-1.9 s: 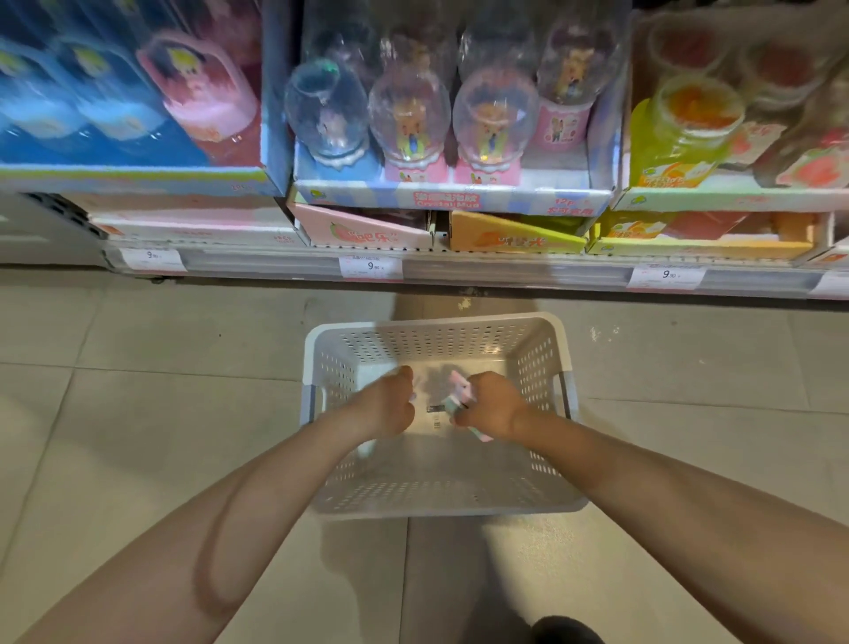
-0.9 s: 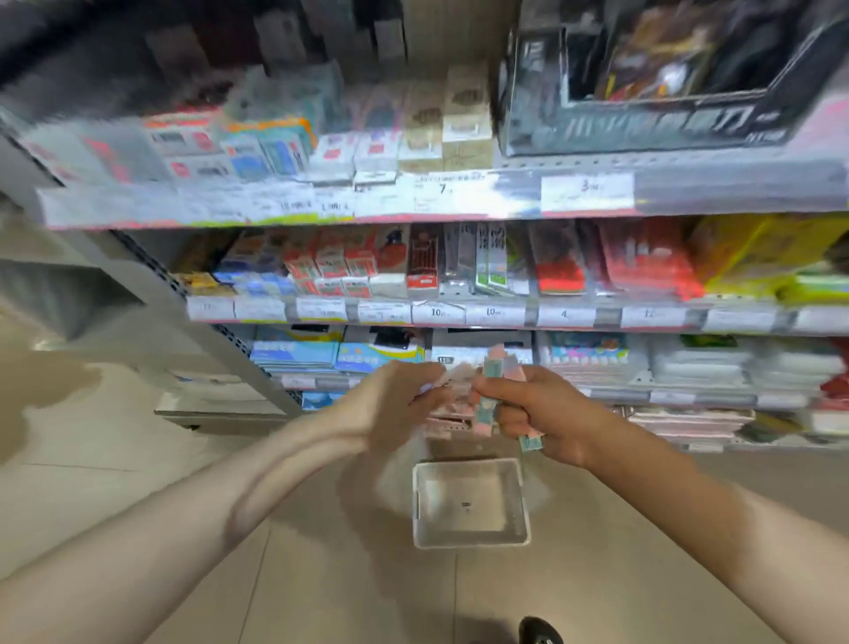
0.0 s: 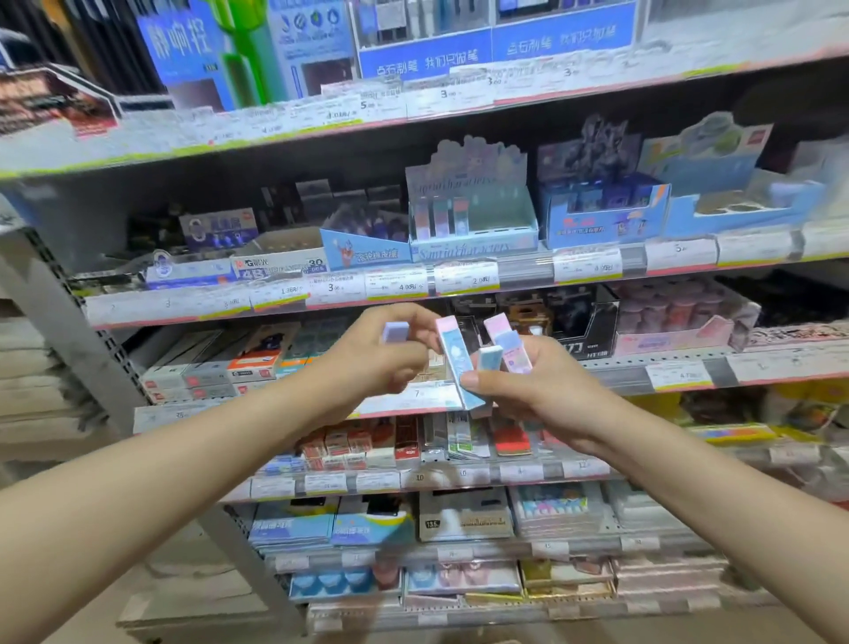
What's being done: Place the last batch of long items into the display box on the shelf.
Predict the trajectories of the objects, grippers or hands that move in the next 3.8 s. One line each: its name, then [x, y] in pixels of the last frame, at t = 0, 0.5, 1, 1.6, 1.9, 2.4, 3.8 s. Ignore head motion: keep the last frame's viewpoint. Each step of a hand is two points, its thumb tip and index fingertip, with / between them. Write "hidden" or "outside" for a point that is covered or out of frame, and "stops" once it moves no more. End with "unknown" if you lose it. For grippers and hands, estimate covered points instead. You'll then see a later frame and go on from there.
light blue long eraser with pink end: [459, 363] [490, 302] [506, 191] [475, 191] stops
teal long eraser with pink end: [490, 360] [505, 269] [518, 162] hidden hidden hidden hidden
pink long eraser: [508, 343] [521, 255] [528, 141] [486, 156] [486, 164] [484, 165] [517, 137]
lavender and pink long eraser: [395, 337] [439, 262] [440, 220] [425, 217] [426, 213] [426, 210] [436, 179]
left hand: [432, 364]/[454, 337] [483, 283]/[478, 288] [435, 223]/[463, 206] [413, 211]/[469, 199] [417, 206]/[471, 195] [419, 204]/[475, 196] [468, 198]/[457, 211]
right hand: [460, 379]/[469, 376] [479, 292]/[481, 280] [507, 178]/[527, 180] [474, 176]/[477, 168] [471, 183]/[471, 166] [474, 190]/[489, 180] [485, 162]/[491, 160]

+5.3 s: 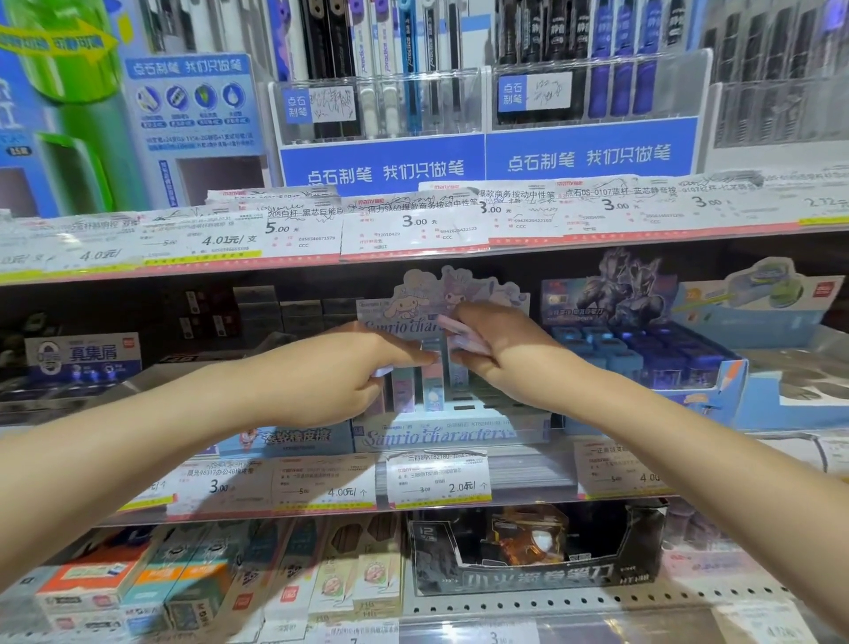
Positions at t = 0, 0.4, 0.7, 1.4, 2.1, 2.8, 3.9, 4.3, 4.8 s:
teal long eraser with pink end: hidden hidden hidden [435, 351] [446, 376] [461, 358] [458, 372] stops
pink long eraser: [464, 332] [460, 336] [468, 350] [453, 365] [490, 332] [487, 316] [491, 355] [485, 373] [458, 394]
teal long eraser with pink end: hidden hidden hidden hidden hidden hidden [520, 401] [510, 414] [502, 343]
lavender and pink long eraser: [383, 372] [383, 369] [383, 368] [365, 344] [367, 308] [378, 372] [396, 321] stops
left hand: [373, 367]/[444, 351] [369, 368]/[446, 353] [372, 372]/[444, 362] [435, 336]/[440, 345] [426, 355]/[422, 344] [367, 369]/[445, 353] [452, 324]/[451, 341] [455, 334]/[450, 341] [459, 346]/[448, 354]
right hand: [455, 346]/[449, 350] [461, 343]/[466, 355] [467, 350]/[466, 367] [449, 372]/[442, 360] [435, 367]/[454, 356] [460, 326]/[449, 318] [473, 368]/[475, 344] [436, 345]/[451, 383] [442, 369]/[443, 343]

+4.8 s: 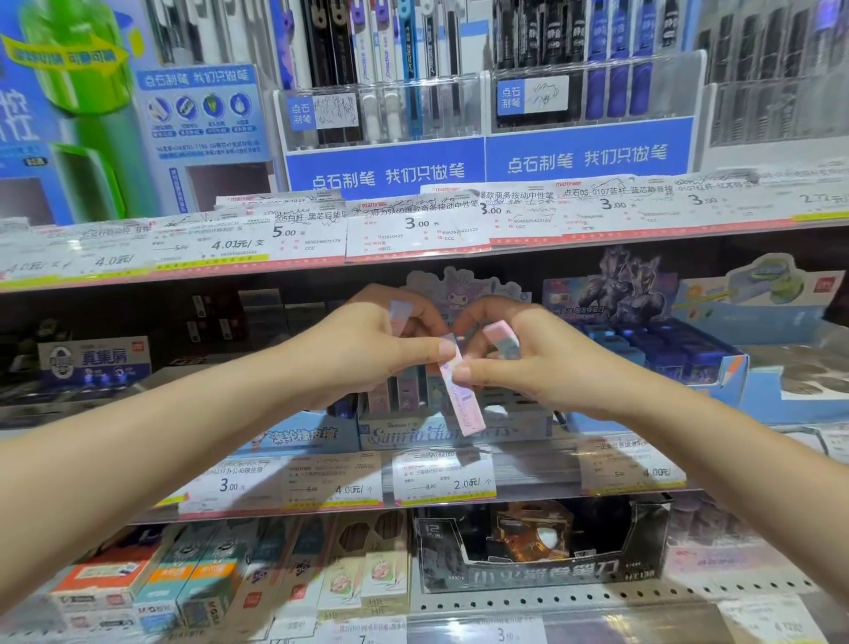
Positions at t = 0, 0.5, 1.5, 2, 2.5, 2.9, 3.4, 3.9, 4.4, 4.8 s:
pink long eraser: [462, 392] [474, 343] [463, 367] [461, 354] stops
teal long eraser with pink end: [504, 341] [502, 316] [501, 336] [525, 359] [488, 357] [467, 347] [473, 362] [467, 374] [466, 384] [466, 384]
lavender and pink long eraser: [399, 320] [389, 365] [385, 355] [383, 341] [409, 380] [401, 365] [405, 362] [399, 359] [390, 325] [401, 373]
left hand: [462, 345]/[451, 353] [370, 360]/[442, 344] [374, 354]/[441, 350] [383, 341]/[438, 335] [489, 386]/[489, 394] [476, 380]/[463, 387] [390, 358]/[453, 342] [390, 358]/[450, 350] [391, 325]/[436, 330] [422, 405]/[437, 383]
right hand: [445, 368]/[446, 342] [468, 332]/[461, 305] [462, 366]/[457, 351] [483, 311]/[468, 330] [464, 289]/[417, 315] [461, 346]/[451, 293] [466, 360]/[467, 327] [458, 385]/[453, 353] [458, 361]/[446, 358] [409, 350]/[402, 329]

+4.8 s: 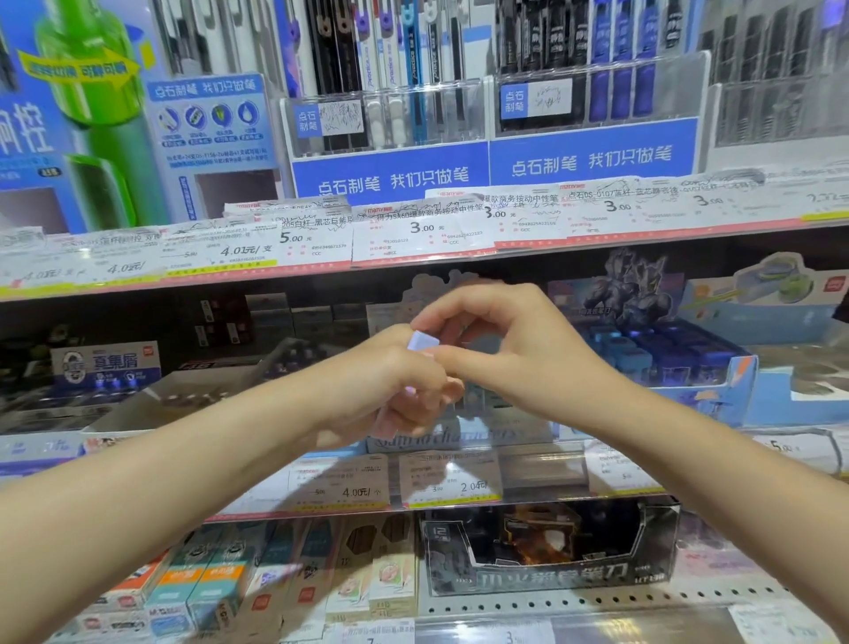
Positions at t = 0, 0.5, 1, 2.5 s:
lavender and pink long eraser: [407, 376] [474, 349] [504, 366] [504, 384]
left hand: [428, 407]/[443, 386] [418, 374]/[444, 343] [397, 430]/[484, 365] [414, 412]/[475, 362]
right hand: [415, 354]/[408, 332] [474, 326]/[473, 302] [499, 346]/[492, 329] [545, 351]/[493, 343]

